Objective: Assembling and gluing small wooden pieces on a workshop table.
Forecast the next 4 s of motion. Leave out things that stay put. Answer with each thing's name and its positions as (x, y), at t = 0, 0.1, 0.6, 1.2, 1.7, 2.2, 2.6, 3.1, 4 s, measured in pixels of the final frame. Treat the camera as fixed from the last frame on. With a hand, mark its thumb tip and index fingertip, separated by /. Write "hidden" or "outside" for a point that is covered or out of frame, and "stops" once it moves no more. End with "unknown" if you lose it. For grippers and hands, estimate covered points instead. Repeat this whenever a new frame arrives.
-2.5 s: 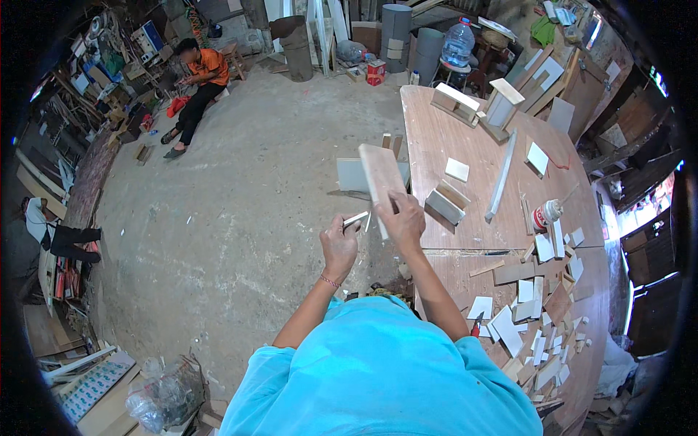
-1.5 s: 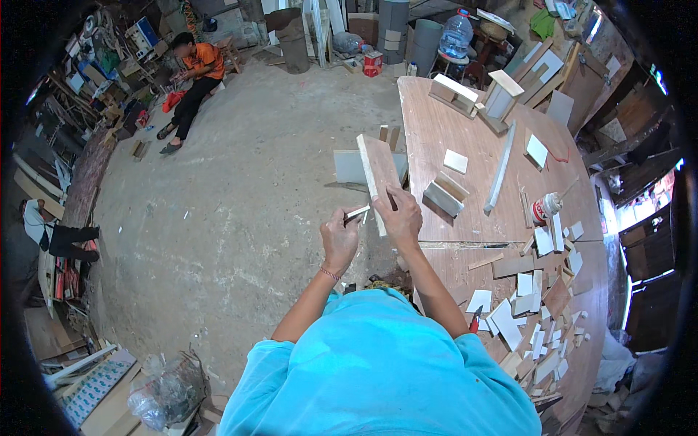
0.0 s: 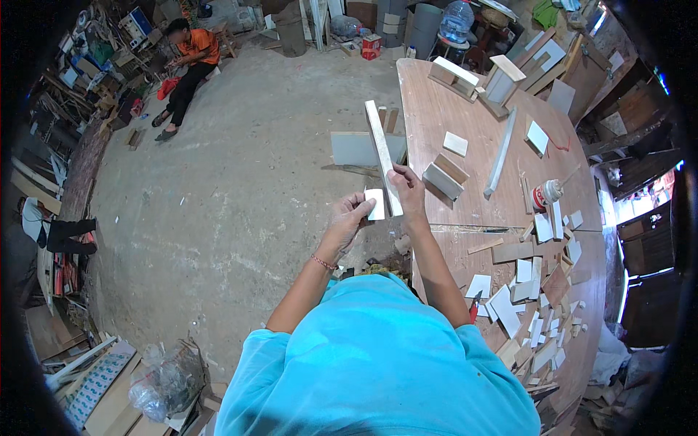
long brown wooden board: (383, 156) (387, 156) (384, 151) (376, 167) (364, 180) (356, 192) (359, 193) (372, 182) (374, 191)
left hand: (374, 204)/(377, 199) (370, 199)/(372, 196) (375, 203)/(375, 205) (362, 210)/(365, 202) (359, 211)/(361, 208) (351, 212)/(351, 210) (354, 213)/(353, 209) (365, 219)/(367, 213) (368, 225)/(368, 217)
right hand: (392, 172)/(390, 164) (394, 174)/(392, 165) (389, 168)/(392, 162) (377, 187)/(389, 178) (367, 196)/(379, 187) (361, 205)/(372, 196) (366, 204)/(374, 197) (372, 198)/(381, 194) (373, 207)/(383, 202)

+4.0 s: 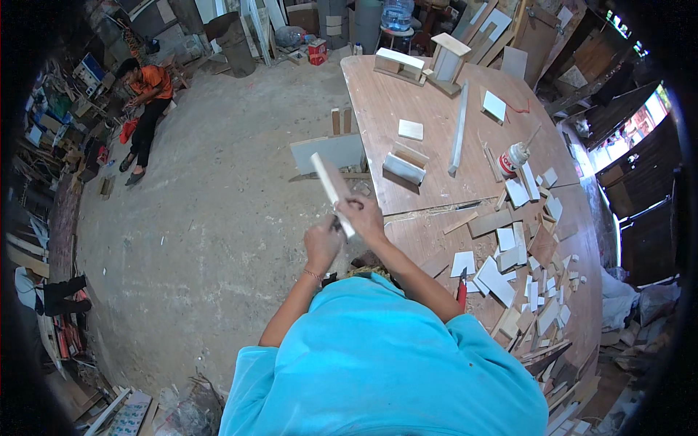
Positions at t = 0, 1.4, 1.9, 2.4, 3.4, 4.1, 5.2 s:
long brown wooden board: (335, 192) (334, 188) (334, 199) (335, 203) (366, 184) (413, 240) (409, 233)
small white wooden square: hidden hidden hidden hidden (357, 222) (395, 198) (384, 157)
left hand: (336, 226)/(335, 218) (342, 232)/(340, 231) (334, 223)/(333, 218) (333, 225)/(334, 217) (357, 226)/(357, 221) (392, 197)/(391, 194) (386, 153)/(382, 150)
right hand: (337, 207)/(347, 201) (336, 203)/(347, 197) (339, 212)/(350, 205) (341, 214)/(349, 208) (368, 204)/(380, 193) (407, 215)/(415, 205) (425, 174)/(429, 168)

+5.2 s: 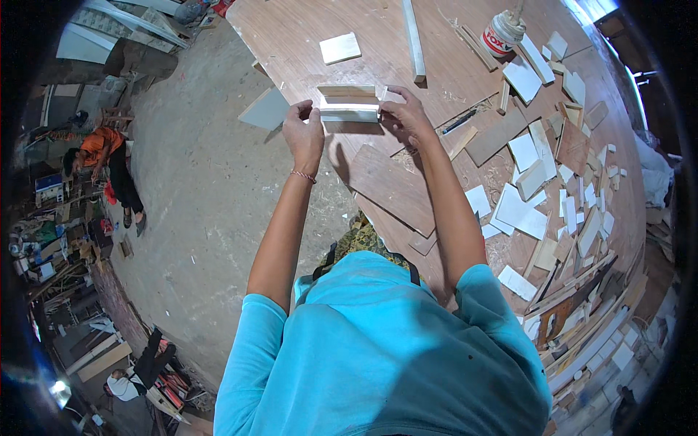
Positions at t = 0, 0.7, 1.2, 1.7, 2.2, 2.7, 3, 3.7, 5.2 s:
left hand: (313, 109)/(309, 104) (326, 113)/(313, 110) (327, 113)/(313, 108) (320, 105)/(317, 109) (321, 105)/(327, 112) (322, 107)/(328, 114) (322, 107)/(329, 115) (324, 108)/(330, 115) (325, 100)/(336, 111)

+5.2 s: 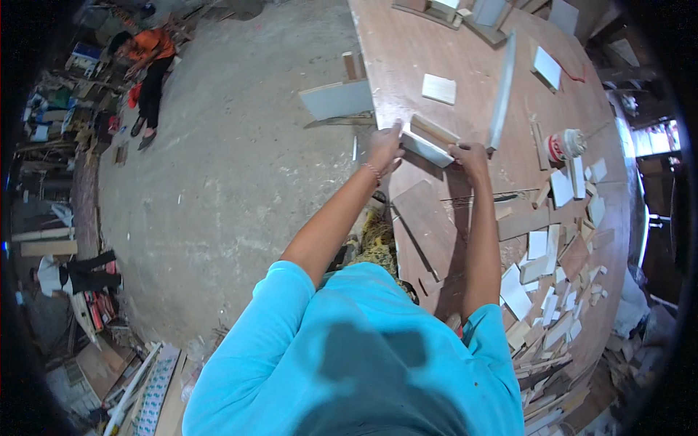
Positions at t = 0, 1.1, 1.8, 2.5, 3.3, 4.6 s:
small white wooden square: (400, 128) (392, 140) (391, 140) hidden hidden hidden
small tan wooden block: hidden (451, 165) (455, 155) (451, 142) (456, 171) (456, 171)
left hand: (404, 124)/(406, 137) (398, 146)/(394, 139) (390, 147)/(390, 144) (410, 123)/(403, 127) (392, 130)/(390, 136) (393, 190)/(392, 184)
right hand: (452, 148)/(454, 154) (455, 160)/(456, 160) (455, 152)/(455, 152) (455, 140)/(453, 126) (466, 152)/(459, 155) (407, 234)/(438, 200)

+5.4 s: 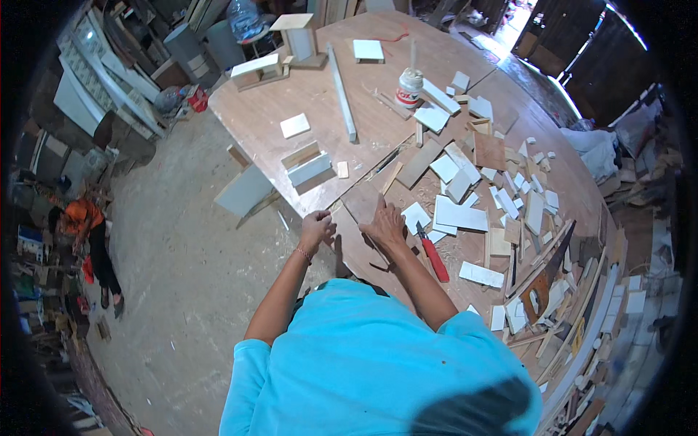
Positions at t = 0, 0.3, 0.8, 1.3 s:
long brown wooden board: (371, 216) (393, 215) stops
left hand: (330, 216)/(330, 213) (340, 216)/(344, 218) (361, 215)/(369, 234) (382, 255)/(368, 229)
right hand: (365, 228)/(384, 198) (381, 221)/(407, 200) (393, 235)/(417, 213) (387, 249)/(412, 219)

